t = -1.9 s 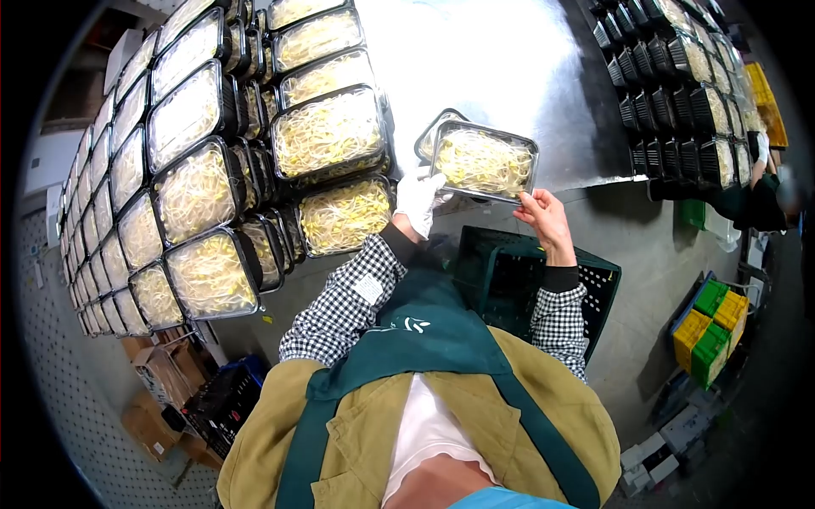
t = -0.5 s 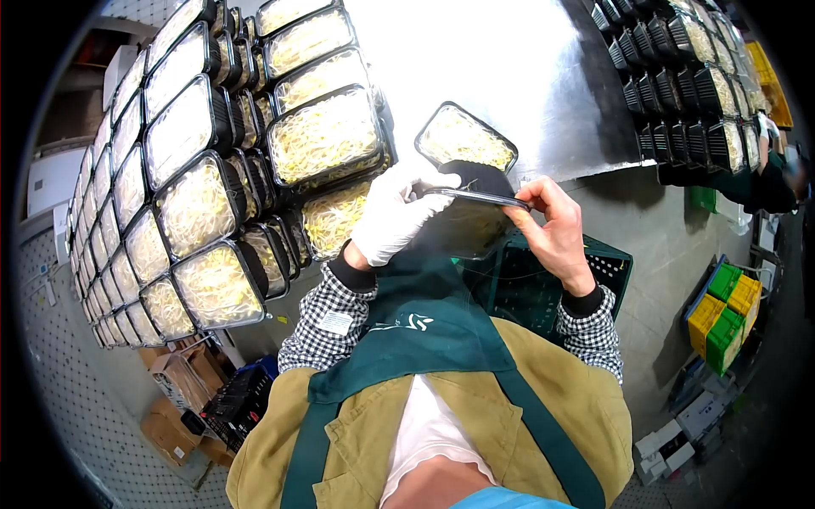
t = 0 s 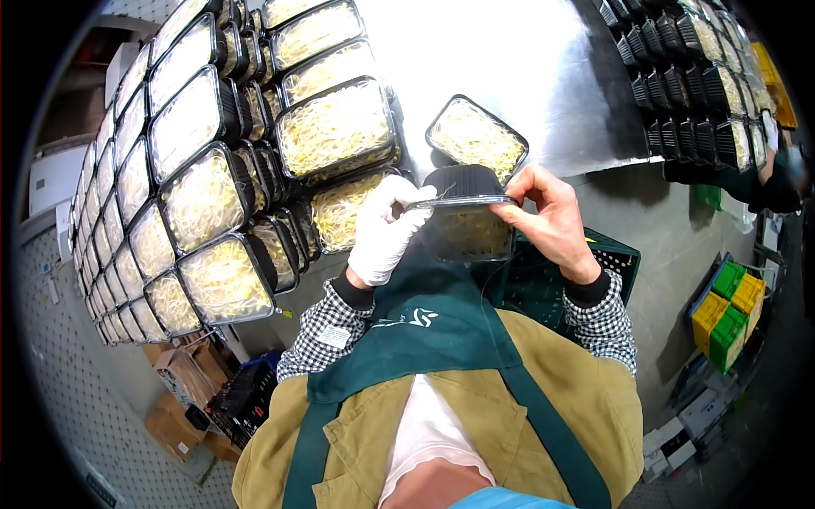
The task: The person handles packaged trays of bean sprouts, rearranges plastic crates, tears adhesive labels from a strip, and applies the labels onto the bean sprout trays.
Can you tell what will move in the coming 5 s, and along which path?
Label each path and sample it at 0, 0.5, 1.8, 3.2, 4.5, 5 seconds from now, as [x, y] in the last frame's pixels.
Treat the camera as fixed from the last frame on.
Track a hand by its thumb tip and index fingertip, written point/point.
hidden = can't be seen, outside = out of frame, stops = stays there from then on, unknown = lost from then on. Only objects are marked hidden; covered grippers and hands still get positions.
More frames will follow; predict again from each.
black tray of bean sprouts: [463, 197] [441, 220] [364, 326] [353, 215] hidden hidden
black tray of bean sprouts: [476, 137] [476, 137] [476, 137] [476, 137] [409, 418] [353, 463]
left hand: [427, 210]/[426, 200] [408, 237]/[407, 221] [361, 344]/[349, 340] [325, 261]/[330, 261] [400, 417]/[419, 401] [376, 405]/[383, 397]
right hand: [499, 206]/[512, 199] [478, 231]/[493, 220] [377, 343]/[366, 343] [456, 210]/[463, 188] [407, 452]/[417, 447] [336, 472]/[334, 471]

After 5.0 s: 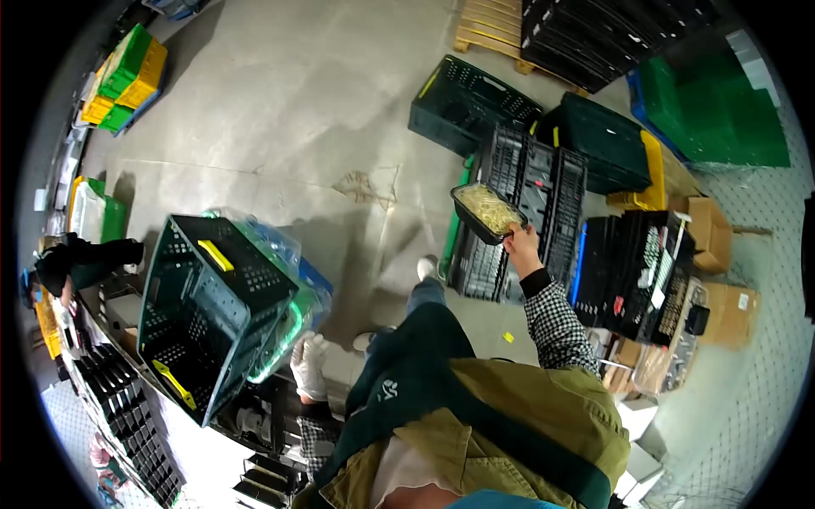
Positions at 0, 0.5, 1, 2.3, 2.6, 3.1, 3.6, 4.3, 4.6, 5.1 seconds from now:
black tray of bean sprouts: [488, 211] [465, 123] hidden hidden hidden hidden hidden hidden hidden hidden
dark green folding crate with yellow latches: [210, 312] [210, 312] [211, 310] [541, 226] [518, 243] [508, 255] [523, 254] [486, 268] [502, 264] [564, 164]
left hand: [315, 332]/[317, 326] [312, 313]/[299, 313] [261, 315]/[249, 306] [627, 301]/[622, 287] [616, 301]/[615, 284] [451, 217]/[443, 221] [570, 301]/[564, 274] [440, 243]/[435, 260] [466, 230]/[462, 244] [569, 129]/[562, 134]
right hand: [511, 217]/[520, 214] [467, 135]/[465, 137] [446, 250]/[444, 253] [656, 279]/[631, 271] [626, 264]/[618, 263] [618, 246]/[614, 249] [584, 183]/[590, 166] [580, 263]/[578, 275] [598, 252]/[596, 270] [639, 169]/[636, 184]

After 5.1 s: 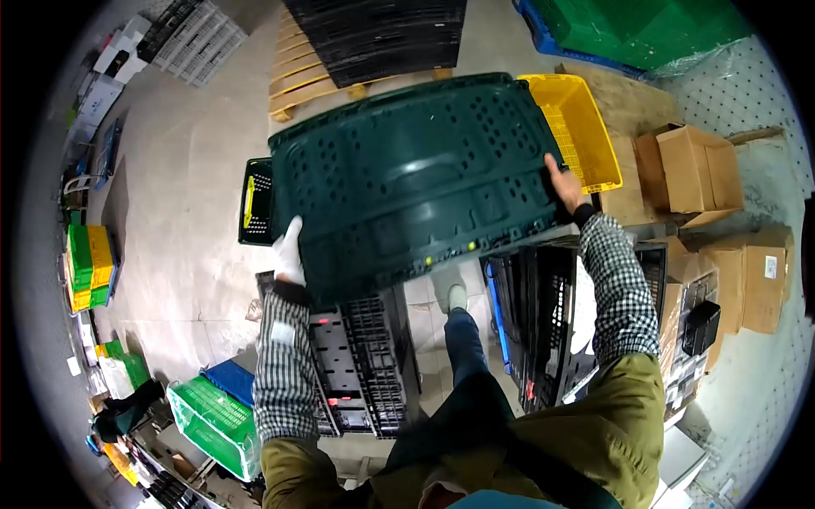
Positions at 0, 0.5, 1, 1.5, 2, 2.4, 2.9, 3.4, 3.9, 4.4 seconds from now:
dark green folding crate with yellow latches: [414, 178] [466, 142] stops
thin metal rod with white T-handle: [621, 288] [621, 288] [617, 303] [623, 269] [382, 467] [321, 508] outside outside outside [293, 489]
left hand: [297, 222]/[304, 225] [454, 285]/[444, 256] [371, 436]/[376, 432] [416, 462]/[416, 458] outside outside outside outside outside outside/[335, 506]
right hand: [547, 159]/[556, 179] [530, 221]/[534, 207] [597, 365]/[607, 362] [624, 316]/[628, 307] outside outside outside [324, 498]/[324, 497] [334, 500]/[333, 499] [317, 476]/[315, 473]

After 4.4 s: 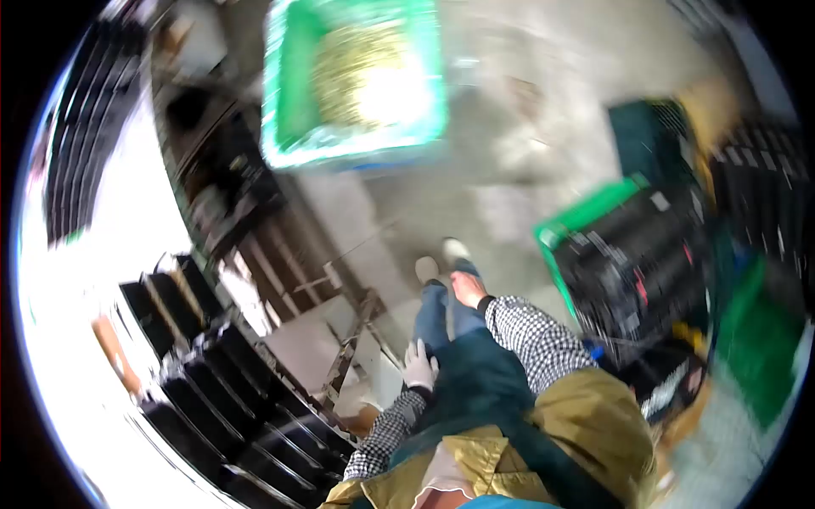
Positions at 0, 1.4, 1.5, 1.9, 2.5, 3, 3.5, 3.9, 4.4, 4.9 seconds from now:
black folding crate with red latches: [637, 267] [648, 276] [647, 285] [661, 307] [453, 108] [398, 68] [371, 116] [379, 109] [508, 110] [527, 53]
black folding crate with red latches: hidden hidden hidden hidden hidden hidden [496, 142] [516, 134] hidden hidden
left hand: [434, 359]/[418, 341] [649, 239]/[650, 250] [661, 253]/[640, 250] [612, 307]/[595, 314] [349, 238]/[392, 217] [380, 137]/[407, 126] [391, 122]/[398, 127] [430, 100]/[435, 112] [572, 148]/[574, 157] [545, 60]/[526, 55]
right hand: [455, 284]/[451, 277] [677, 326]/[672, 318] [668, 337]/[666, 323] [715, 368]/[700, 347] outside outside [490, 123]/[495, 119] [491, 116]/[496, 113] [654, 107]/[649, 98] outside

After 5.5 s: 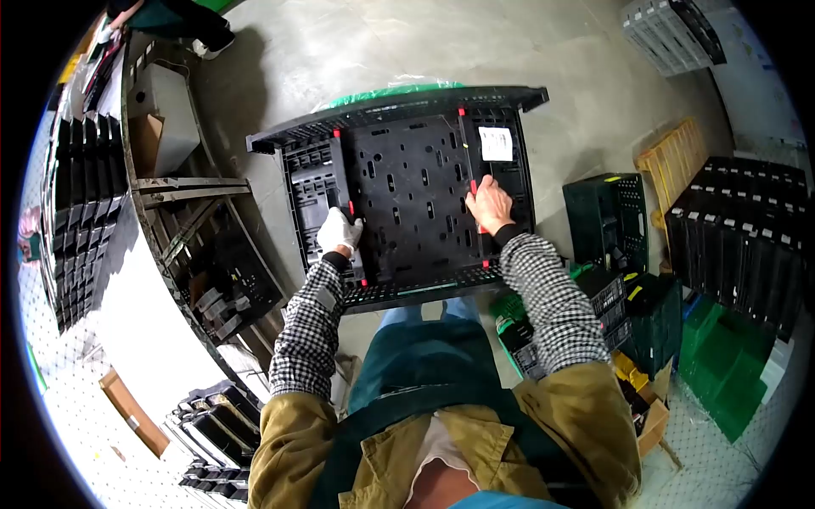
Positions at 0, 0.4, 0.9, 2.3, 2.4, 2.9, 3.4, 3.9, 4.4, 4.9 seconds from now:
black folding crate with red latches: [405, 197] [405, 195] [402, 194] [408, 192] [412, 184] [455, 213] [458, 122] [348, 175] [461, 242] [461, 242]
black folding crate with red latches: [567, 333] [567, 333] [567, 333] [567, 333] [567, 333] [567, 333] [567, 333] [567, 333] [583, 346] [588, 349]
left hand: [361, 221]/[339, 217] [302, 233]/[296, 196] [444, 312]/[433, 264] [267, 201]/[269, 210] [253, 193]/[257, 205] [312, 291]/[319, 292] [215, 308]/[221, 281] [251, 220]/[240, 229] [591, 348]/[593, 344] [573, 339]/[580, 328]
right hand: [473, 187]/[485, 184] [545, 201]/[547, 179] [468, 160]/[492, 135] [544, 151]/[554, 153] [568, 143]/[579, 147] [595, 221]/[596, 216] [672, 195]/[656, 196] [590, 267]/[595, 257] [560, 378]/[561, 380] [587, 374]/[593, 373]

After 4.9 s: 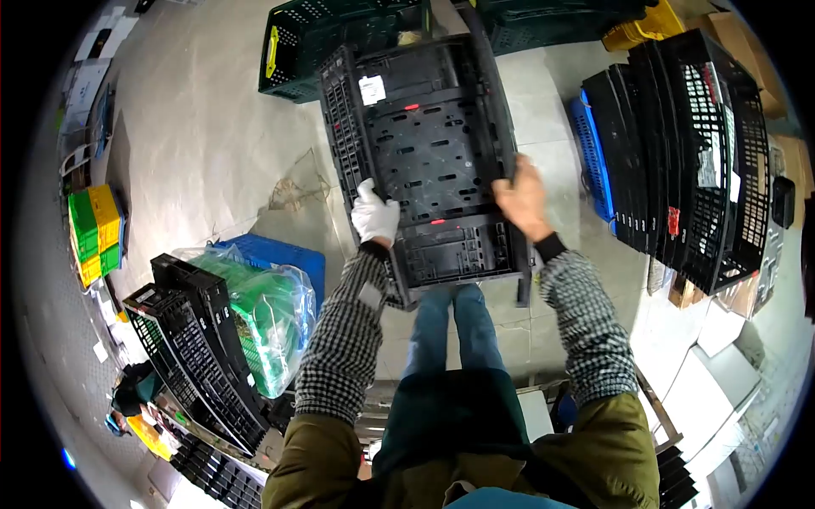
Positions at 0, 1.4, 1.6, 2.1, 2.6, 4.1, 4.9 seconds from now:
dark green crate with yellow latches holding trays: [331, 41] [331, 41] [331, 41] [331, 41] [331, 41] outside outside
black folding crate with red latches: [430, 165] [388, 141] [400, 146] [405, 155] [346, 176] [331, 121] [331, 121]
left hand: [388, 200]/[366, 182] [470, 297]/[436, 274] [465, 299]/[436, 290] [453, 299]/[427, 290] [365, 265]/[333, 256] outside outside
right hand: [500, 180]/[518, 154] [392, 18]/outside [398, 28]/[377, 3] [405, 40]/[405, 24] [331, 89]/[290, 85] outside unknown

